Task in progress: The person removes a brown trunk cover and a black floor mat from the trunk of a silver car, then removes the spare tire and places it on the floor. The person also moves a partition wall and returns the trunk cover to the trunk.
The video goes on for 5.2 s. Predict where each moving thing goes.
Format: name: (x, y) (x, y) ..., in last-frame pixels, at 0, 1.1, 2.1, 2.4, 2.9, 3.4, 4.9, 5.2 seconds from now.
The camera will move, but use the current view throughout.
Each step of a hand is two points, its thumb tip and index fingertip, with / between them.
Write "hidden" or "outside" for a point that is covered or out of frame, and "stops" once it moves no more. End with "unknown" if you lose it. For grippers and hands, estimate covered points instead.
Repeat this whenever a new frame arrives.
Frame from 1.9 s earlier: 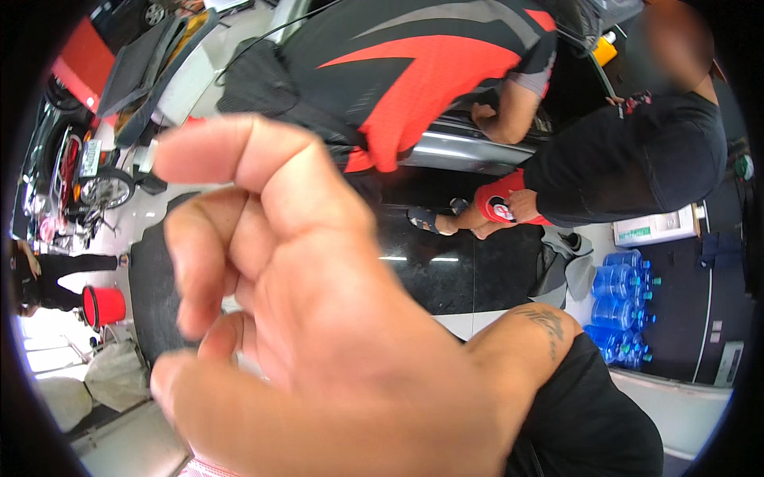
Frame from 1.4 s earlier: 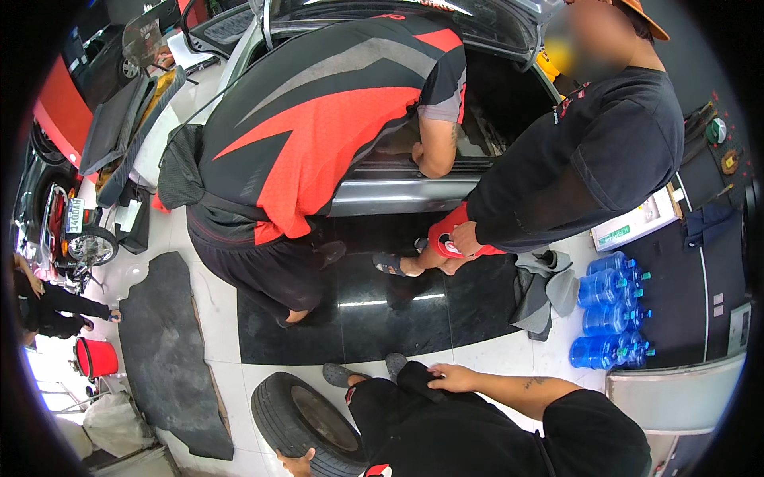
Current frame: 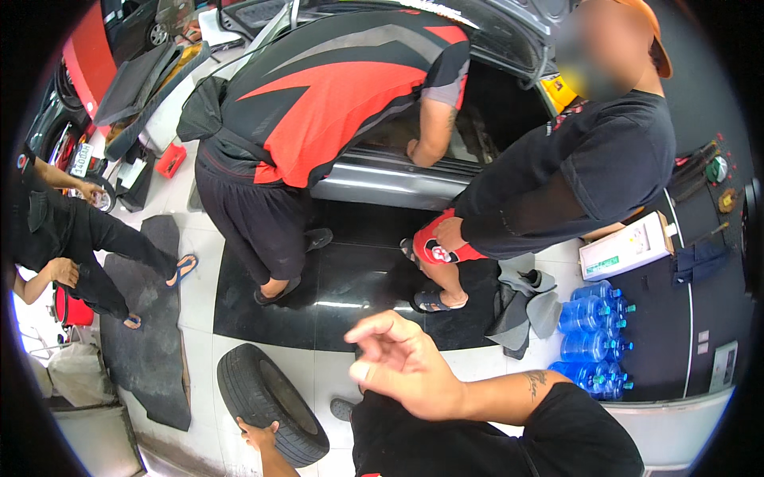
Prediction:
spare tire with silver rim: (272, 403) (268, 419) (267, 416) (265, 418) (269, 422) (259, 423) (251, 428) (251, 417)
left hand: (276, 430)/(235, 419) (285, 437)/(244, 433) (281, 435)/(239, 431) (281, 436)/(239, 432) (284, 438)/(241, 433) (274, 437)/(233, 432) (253, 427)/(224, 437) (248, 421)/(220, 433)
right hand: (354, 377)/(350, 344) (403, 424)/(402, 410) (398, 417)/(399, 400) (394, 417)/(394, 401) (406, 415)/(408, 399) outside (358, 443)/(374, 458) (352, 432)/(369, 447)

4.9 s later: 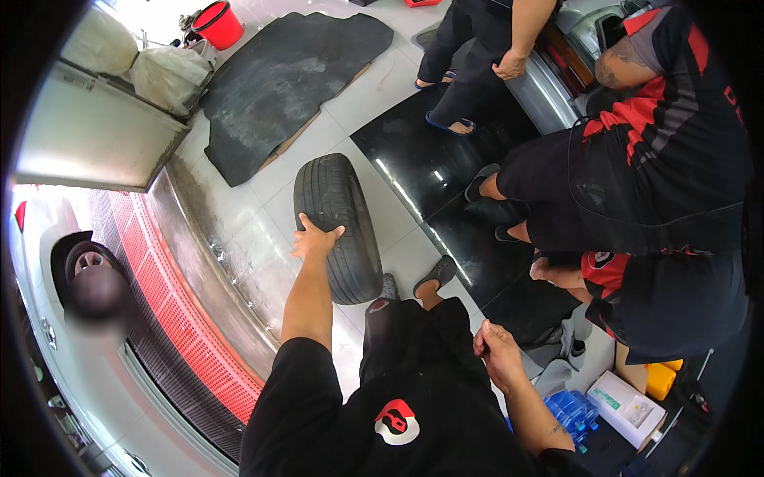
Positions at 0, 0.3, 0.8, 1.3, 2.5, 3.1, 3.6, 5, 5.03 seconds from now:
spare tire with silver rim: (338, 229) (348, 221) (349, 229) (343, 235) (343, 244) (334, 229) (340, 230) (349, 241) (350, 242)
left hand: (343, 231)/(299, 215) (345, 222)/(299, 208) (334, 216)/(292, 202) (339, 218)/(293, 206) (350, 262)/(309, 238) (334, 231)/(297, 215) (333, 226)/(296, 207) (339, 235)/(317, 211) (339, 235)/(317, 210)
right hand: (486, 320)/(479, 345) (478, 308)/(473, 333) (461, 313)/(451, 334) (391, 374)/(376, 387) (398, 369)/(397, 370) (400, 373)/(399, 374) (391, 378)/(392, 379) (390, 395)/(393, 394) (391, 395)/(393, 394)

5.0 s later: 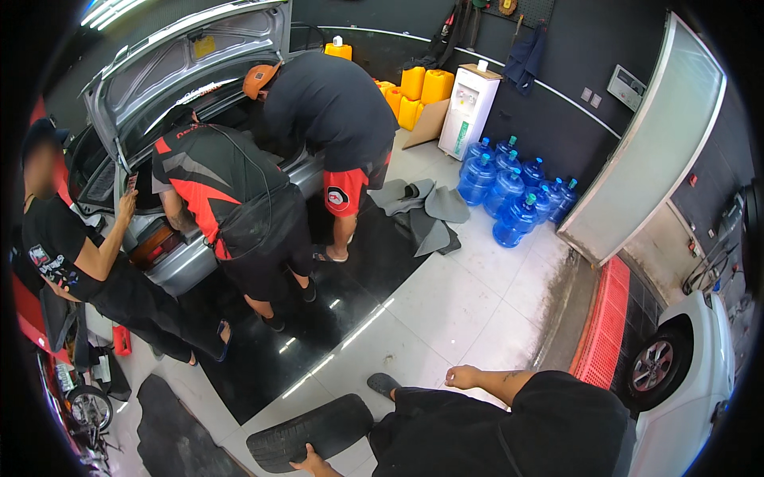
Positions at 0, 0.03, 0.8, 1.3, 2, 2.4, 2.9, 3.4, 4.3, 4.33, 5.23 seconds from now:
spare tire with silver rim: (310, 433) (310, 433) (311, 435) (310, 436) (303, 444) (303, 449) (307, 453) (318, 467) outside outside outside
left hand: (303, 441)/(288, 457) (303, 441)/(287, 457) (311, 446)/(290, 464) (317, 445)/(295, 463) (315, 449)/(301, 473) (305, 458)/(304, 476) (330, 466)/outside (367, 475)/(388, 476) outside outside outside
right hand: (443, 385)/(447, 381) (443, 385)/(447, 381) (443, 385)/(446, 379) (434, 384)/(436, 377) (421, 384)/(418, 376) (354, 426)/(343, 401) (344, 437)/(327, 415) (332, 460)/(311, 466) outside outside (372, 425)/(360, 427)

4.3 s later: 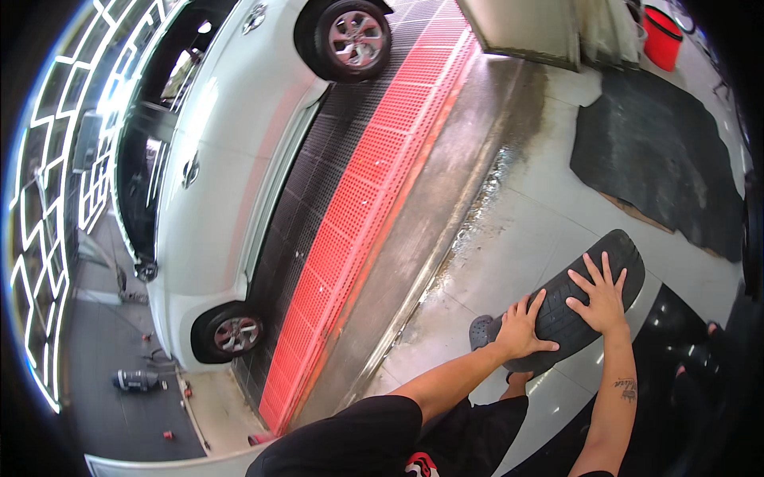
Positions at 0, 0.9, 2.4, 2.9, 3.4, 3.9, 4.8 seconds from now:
spare tire with silver rim: (566, 301) (518, 265) (526, 272) (538, 269) stops
left hand: (553, 349)/(541, 290) (457, 268)/(450, 269) (481, 316)/(494, 310) (510, 323)/(522, 320) (519, 337)/(529, 340) (344, 348)/(342, 348) outside/(386, 469)
right hand: (570, 306)/(574, 276) (510, 410)/(526, 396) (509, 410)/(518, 400) (496, 409)/(505, 400) (503, 409)/(512, 401) (478, 374)/(479, 360) (309, 454)/(296, 449)

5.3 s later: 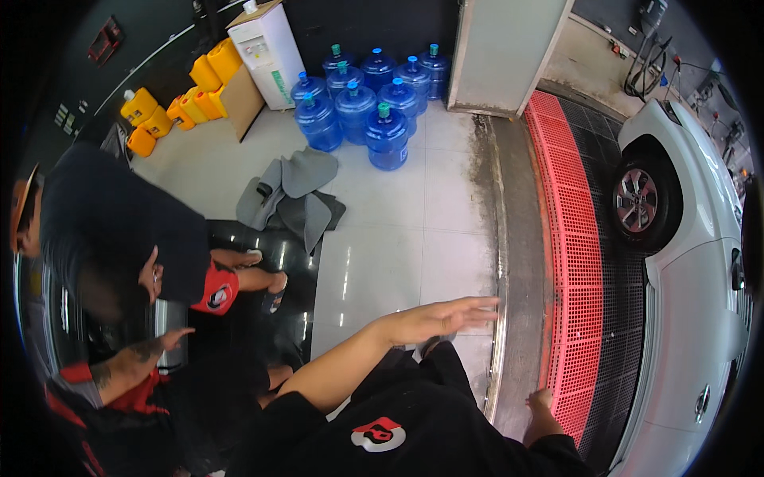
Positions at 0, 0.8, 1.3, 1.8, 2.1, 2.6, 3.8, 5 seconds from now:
frosted folding partition with metal frame: (504, 55) (504, 55) (504, 55) (504, 55) outside outside outside outside
left hand: (451, 302)/(486, 299) (353, 256)/(341, 262) (443, 72)/(437, 72) outside outside outside (491, 6)/(504, 4) outside
right hand: (524, 394)/(527, 393) (489, 193)/(494, 194) (511, 243)/(514, 250) (512, 181)/(515, 189) (480, 183)/(483, 197) (475, 130)/(482, 143) outside (543, 25)/(568, 25)

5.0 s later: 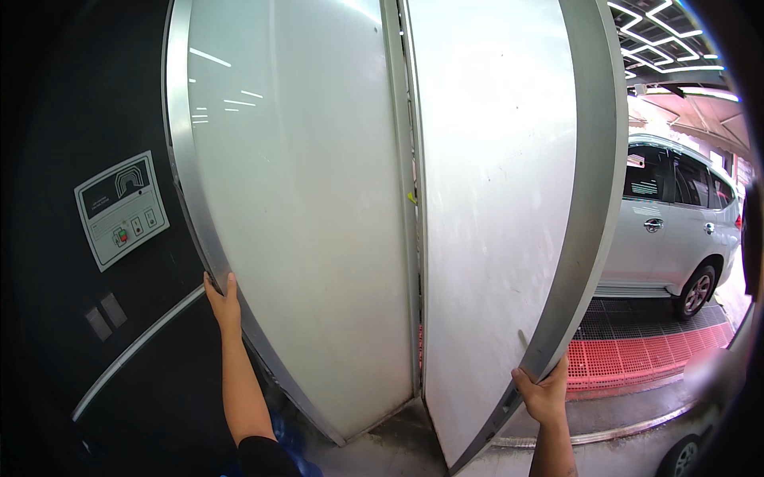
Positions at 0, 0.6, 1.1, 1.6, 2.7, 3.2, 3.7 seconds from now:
frosted folding partition with metal frame: (412, 215) (444, 231) (501, 325) (519, 330) (504, 358) (488, 339) (525, 330)
left hand: (230, 274)/(206, 272) (222, 271)/(206, 274) (226, 267)/(226, 275) (228, 271)/(225, 277) (216, 284)/(222, 287) unknown
right hand: (518, 373)/(545, 337) (601, 359)/(626, 324) (649, 328)/(678, 301) (662, 320)/(688, 291) (669, 321)/(696, 296) (665, 329)/(698, 302) (672, 328)/(702, 301)

